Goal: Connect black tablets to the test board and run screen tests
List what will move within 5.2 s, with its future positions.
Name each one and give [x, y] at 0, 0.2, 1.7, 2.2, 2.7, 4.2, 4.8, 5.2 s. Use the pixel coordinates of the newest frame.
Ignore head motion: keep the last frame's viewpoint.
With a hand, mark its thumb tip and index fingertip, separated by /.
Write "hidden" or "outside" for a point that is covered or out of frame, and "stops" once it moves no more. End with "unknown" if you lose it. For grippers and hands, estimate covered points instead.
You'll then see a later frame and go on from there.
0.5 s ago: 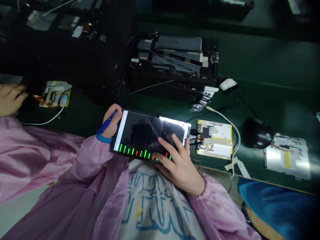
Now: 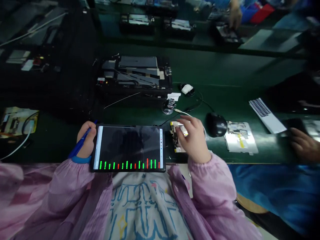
white charging cable: [187, 114] [181, 110] [215, 128] [210, 127] [209, 131] [195, 133] [190, 110] [203, 122]
left hand: [94, 128]/[94, 133] [96, 127]/[93, 132] [106, 126]/[93, 127] unknown
right hand: [175, 130]/[172, 122] [179, 114]/[178, 111] [174, 147]/[171, 145] [168, 145]/[165, 144] [172, 149]/[168, 148] [168, 152]/[165, 151] [190, 117]/[190, 104] [154, 122]/[157, 120]

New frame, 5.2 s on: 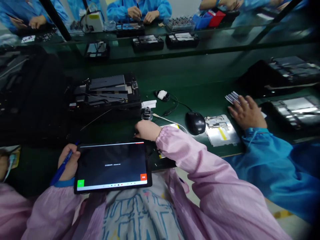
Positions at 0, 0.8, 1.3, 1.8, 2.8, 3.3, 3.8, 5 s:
black tablet: [112, 166] [114, 164] [114, 164] [113, 164] [116, 161] [120, 156] [120, 158] [119, 159]
blue pen: [62, 167] [67, 163] [66, 164] [67, 163] [68, 156] [67, 150] [65, 160] [75, 159]
black adapter cable: [165, 114] [166, 123] [168, 120] [168, 118] stops
left hand: [81, 149]/[74, 153] [85, 148]/[78, 150] [85, 147]/[77, 149] [87, 146]/[77, 149] [85, 142]/[79, 146] [89, 137]/[83, 142] [83, 143]/[82, 147] [86, 144]/[86, 146]
right hand: [136, 135]/[138, 132] [168, 157]/[167, 154] [155, 161]/[152, 159] [153, 159]/[154, 166] unknown

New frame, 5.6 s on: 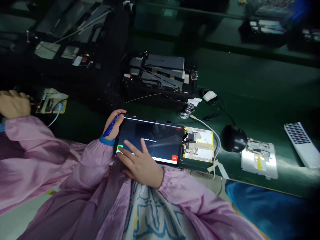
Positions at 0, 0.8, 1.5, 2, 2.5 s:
left hand: [123, 114]/[126, 112] [123, 113]/[126, 112] [123, 112]/[125, 112] [126, 109]/[126, 109] [128, 107]/[129, 107]
right hand: [123, 172]/[116, 156] [166, 153]/[170, 134] [187, 138]/[195, 119] [192, 129]/[186, 126] [211, 134]/[207, 124]

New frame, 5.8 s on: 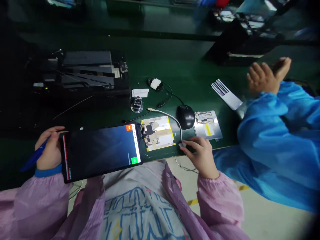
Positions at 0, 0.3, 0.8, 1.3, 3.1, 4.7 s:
black tablet: [101, 152] [105, 151] [116, 147] hidden [115, 149] [113, 148]
blue pen: [37, 154] [39, 154] [61, 147] hidden [56, 148] [55, 146]
left hand: [60, 132]/[61, 134] [60, 131]/[63, 130] [74, 129]/[79, 128] unknown
right hand: [179, 146]/[179, 141] [158, 147]/[157, 134] [150, 162]/[145, 161] [163, 129]/[159, 126] [155, 134]/[149, 132] [156, 133]/[155, 135]

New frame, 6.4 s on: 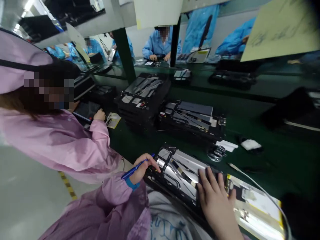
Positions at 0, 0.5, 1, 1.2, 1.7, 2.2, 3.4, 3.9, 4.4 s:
black tablet: [184, 177] [191, 170] stops
blue pen: [136, 167] [175, 184] [178, 171] [181, 172] [189, 181] [176, 165] [189, 177] [191, 189] [185, 170]
blue pen cap: hidden [196, 204] hidden hidden hidden [220, 181] [223, 186] [226, 186] [214, 184]
left hand: [146, 161]/[153, 164] [201, 201]/[198, 201] [200, 185]/[195, 181] [201, 186]/[194, 183] [210, 195]/[204, 193] [199, 176]/[193, 173] [207, 193]/[209, 194] [205, 196]/[208, 200] [207, 180]/[200, 177]
right hand: [202, 183]/[199, 171] [195, 207]/[189, 203] [232, 158]/[227, 159] [223, 153]/[219, 154] [227, 157]/[222, 158] [220, 180]/[215, 179] [223, 187]/[217, 187] [228, 188]/[221, 187] [216, 186]/[209, 183]

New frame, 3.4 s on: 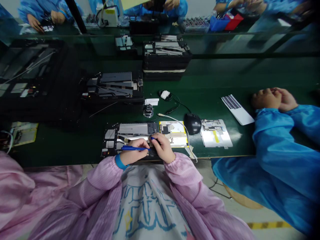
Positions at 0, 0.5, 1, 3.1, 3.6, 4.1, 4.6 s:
black tablet: [130, 139] [130, 139] [130, 139] [168, 70] [159, 71] stops
black tablet: [113, 86] [113, 86] [113, 86] [113, 86] [106, 88] [135, 144] [125, 151]
blue pen: [133, 148] [136, 155] [125, 145] [103, 136] [101, 140] [78, 151] [92, 159]
left hand: [147, 150]/[148, 150] [146, 154]/[148, 154] [141, 142]/[138, 143] [112, 135]/[114, 139] [111, 138]/[113, 140] [90, 137]/[93, 137] [101, 147]/[96, 147]
right hand: [152, 139]/[151, 142] [154, 138]/[152, 140] [149, 142]/[145, 142] [180, 53]/[182, 53] [124, 70]/[129, 70] [156, 128]/[156, 120] [136, 153]/[141, 137]

